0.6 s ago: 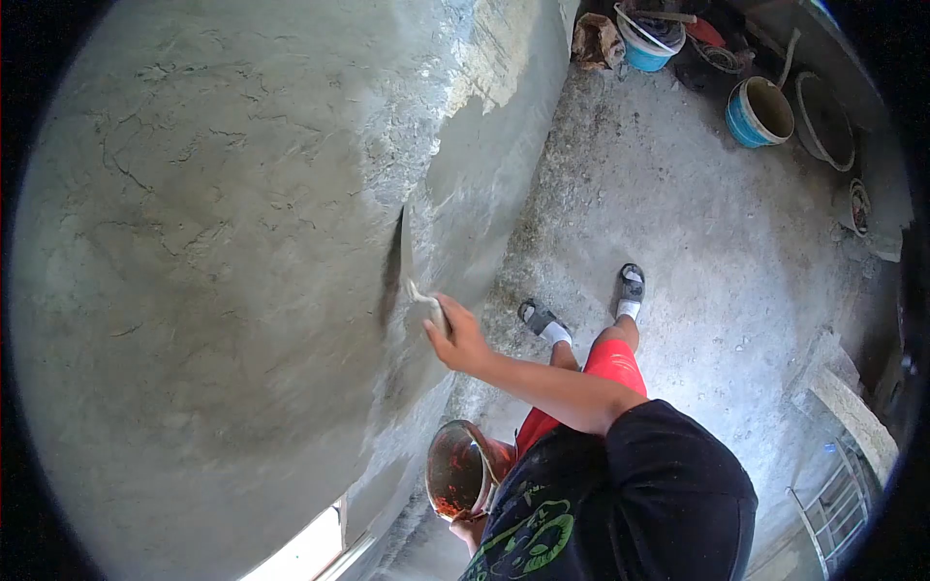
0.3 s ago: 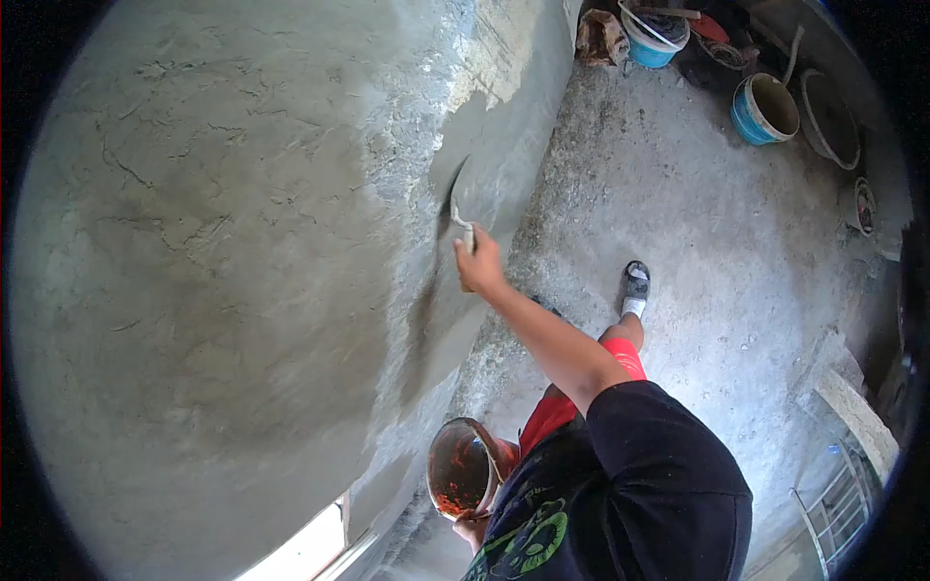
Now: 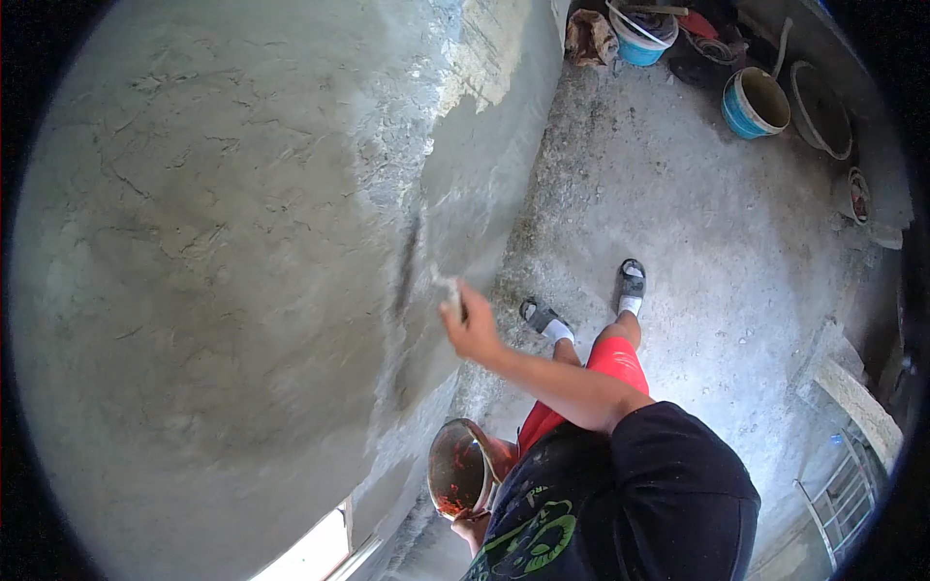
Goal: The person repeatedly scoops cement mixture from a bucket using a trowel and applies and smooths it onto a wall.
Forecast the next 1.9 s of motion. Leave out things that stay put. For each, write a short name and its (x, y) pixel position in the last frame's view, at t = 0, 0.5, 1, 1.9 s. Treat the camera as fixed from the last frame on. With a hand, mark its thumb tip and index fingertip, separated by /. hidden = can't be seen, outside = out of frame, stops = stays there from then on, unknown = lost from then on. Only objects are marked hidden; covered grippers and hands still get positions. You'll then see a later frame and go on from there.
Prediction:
metal cement trowel: (434, 269) (443, 266) (438, 377) (717, 302)
orange cement-coated bucket: (466, 468) (468, 471) (484, 459) (549, 340)
left hand: (465, 512)/(465, 513) (462, 510)/(462, 509) (486, 499)/(484, 494) (498, 395)/(489, 404)
right hand: (443, 300)/(452, 280) (447, 296)/(453, 274) (482, 404)/(472, 374) (732, 329)/(726, 307)

